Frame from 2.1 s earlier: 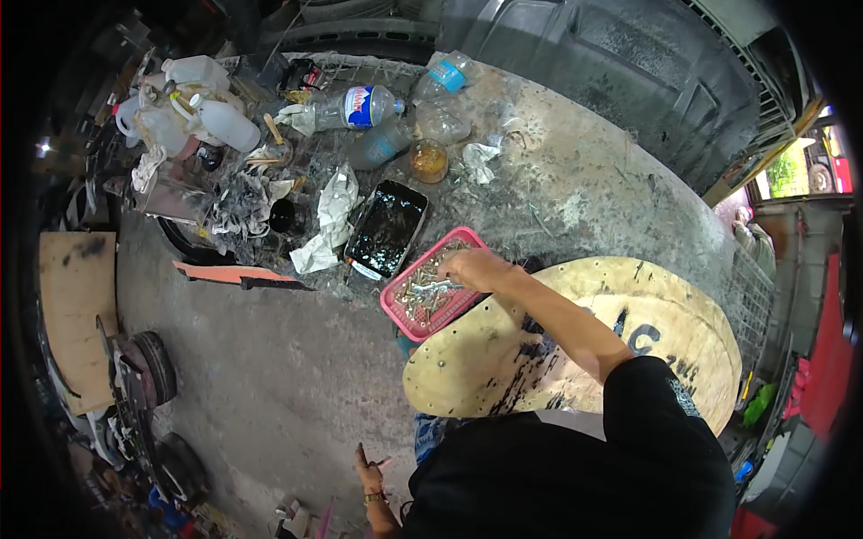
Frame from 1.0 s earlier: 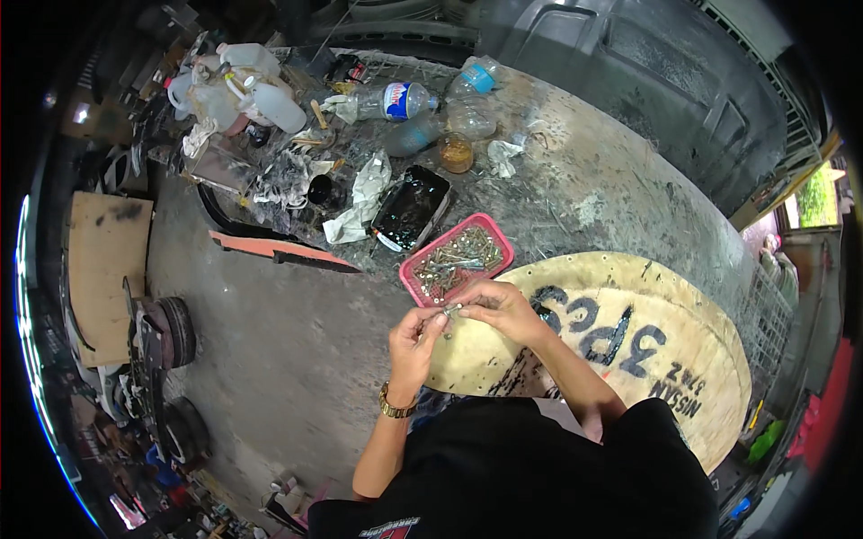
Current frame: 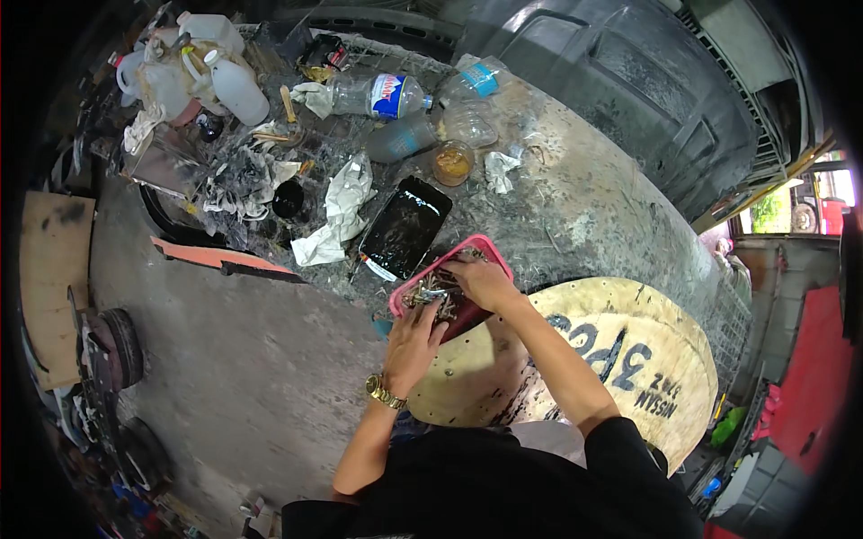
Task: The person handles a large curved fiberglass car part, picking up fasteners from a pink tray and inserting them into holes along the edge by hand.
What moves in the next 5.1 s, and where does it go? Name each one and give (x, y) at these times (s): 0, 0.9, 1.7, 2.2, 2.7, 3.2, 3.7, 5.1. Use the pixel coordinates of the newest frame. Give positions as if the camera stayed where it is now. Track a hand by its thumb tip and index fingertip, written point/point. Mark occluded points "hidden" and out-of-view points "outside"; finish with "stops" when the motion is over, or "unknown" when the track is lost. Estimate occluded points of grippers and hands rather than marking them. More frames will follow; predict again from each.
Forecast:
left hand: (438, 320)/(434, 304) (425, 329)/(430, 312) (427, 336)/(422, 315) (414, 370)/(414, 360) (429, 350)/(429, 338) (443, 329)/(430, 317) (436, 357)/(436, 340) (436, 349)/(425, 343)
right hand: (462, 282)/(448, 271) (458, 286)/(455, 279) (467, 316)/(460, 311) (466, 279)/(452, 271) (470, 264)/(463, 259) (479, 266)/(470, 259) (466, 269)/(461, 263) (460, 312)/(447, 301)

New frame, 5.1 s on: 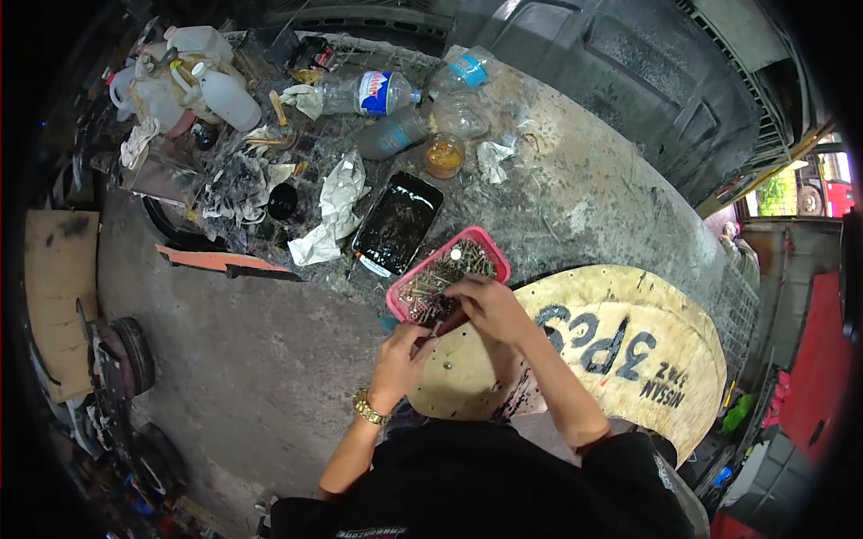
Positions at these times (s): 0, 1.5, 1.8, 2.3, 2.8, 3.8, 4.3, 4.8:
small metal bolt: hidden (437, 331) (444, 330) (442, 325) (439, 327) (397, 336) (396, 335) (424, 375)
left hand: (437, 342)/(426, 337) (435, 346)/(428, 336) (441, 341)/(436, 329) (434, 331)/(432, 322) (431, 333)/(432, 320) (397, 338)/(398, 327) (391, 339)/(394, 333) (427, 387)/(421, 376)
right hand: (461, 305)/(448, 293) (451, 311)/(459, 312) (450, 316)/(456, 332) (450, 329)/(448, 327) (449, 325)/(450, 342) (456, 288)/(452, 284) (432, 283)/(435, 277) (458, 363)/(459, 366)

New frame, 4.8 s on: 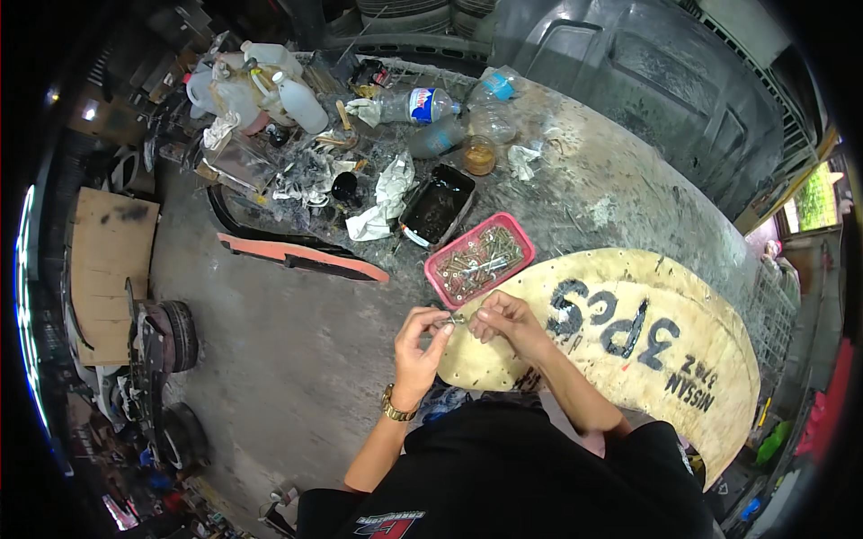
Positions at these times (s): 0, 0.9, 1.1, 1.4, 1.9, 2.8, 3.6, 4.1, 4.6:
small metal bolt: (452, 319) (556, 453) (571, 471) (587, 491) (640, 527) hidden hidden (737, 477) (742, 465)
small metal nut and washer: (444, 322) hidden hidden hidden hidden hidden hidden (731, 484) (740, 468)
left hand: (453, 329)/(449, 318) (537, 463)/(542, 458) (541, 475)/(567, 461) (580, 501)/(602, 488) (643, 525)/(637, 523) (681, 528)/(676, 525) (722, 494)/(717, 494) (732, 485)/(730, 483) (742, 465)/(740, 467)
right hand: (483, 313)/(484, 317) (549, 460)/(542, 458) (539, 479)/(542, 472) (585, 496)/(580, 490) (643, 532)/(636, 528) (682, 535)/(677, 535) (725, 494)/(725, 493) (740, 477)/(738, 476) (741, 468)/(741, 465)

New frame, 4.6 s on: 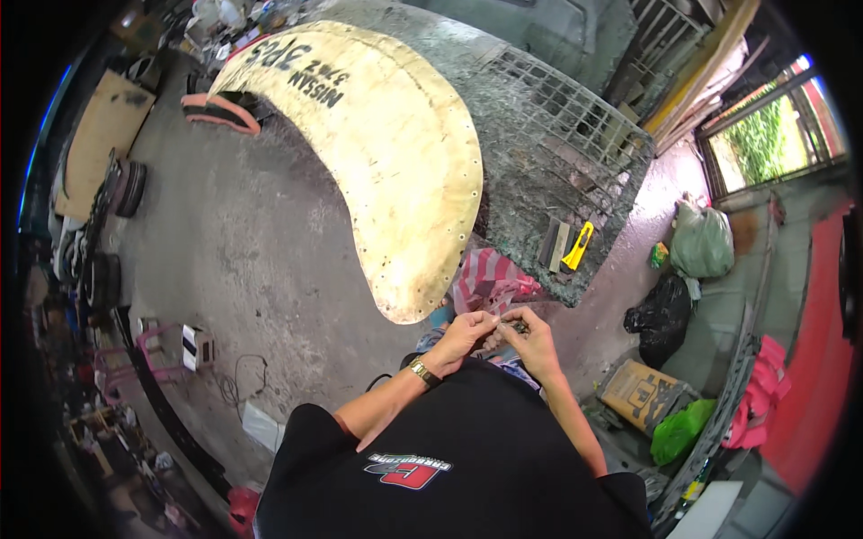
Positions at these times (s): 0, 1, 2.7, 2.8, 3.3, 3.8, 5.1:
small metal bolt: (499, 319) (504, 298) (486, 261) (485, 264) hidden hidden hidden
small metal nut and washer: (492, 323) (491, 300) hidden hidden hidden hidden hidden
left hand: (496, 317)/(498, 327) (496, 300)/(492, 294) (445, 251)/(445, 252) (425, 245)/(427, 247) (420, 239)/(423, 241) (421, 246)/(425, 248) (446, 246)/(455, 235)
right hand: (500, 328)/(502, 323) (518, 300)/(506, 293) (485, 256)/(483, 256) (483, 254)/(481, 257) (460, 243)/(454, 239) (463, 238)/(456, 237) (505, 218)/(500, 219)

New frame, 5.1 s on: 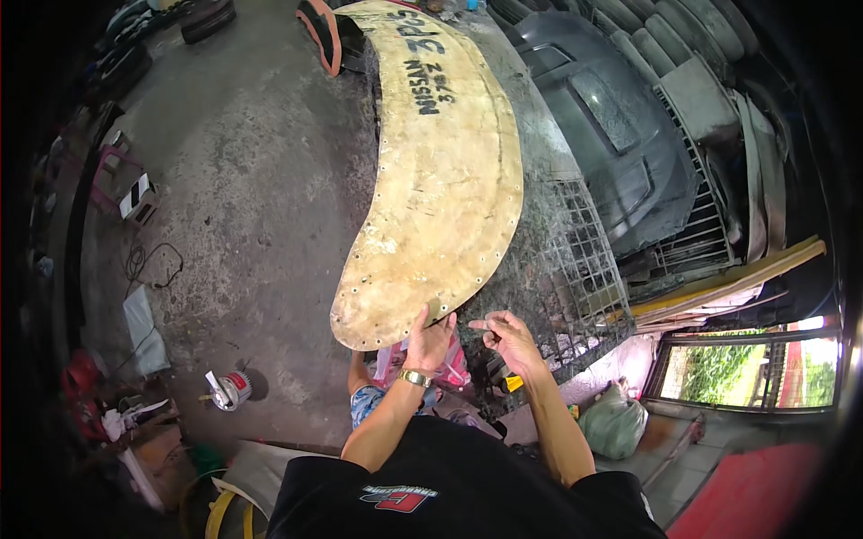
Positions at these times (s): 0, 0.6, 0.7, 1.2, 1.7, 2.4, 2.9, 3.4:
right hand: (491, 319)/(485, 317) (440, 292)/(442, 290) (440, 292)/(441, 290) (467, 292)/(462, 293) (453, 292)/(451, 284) (443, 297)/(446, 294) (451, 301)/(451, 303) (448, 309)/(446, 291)

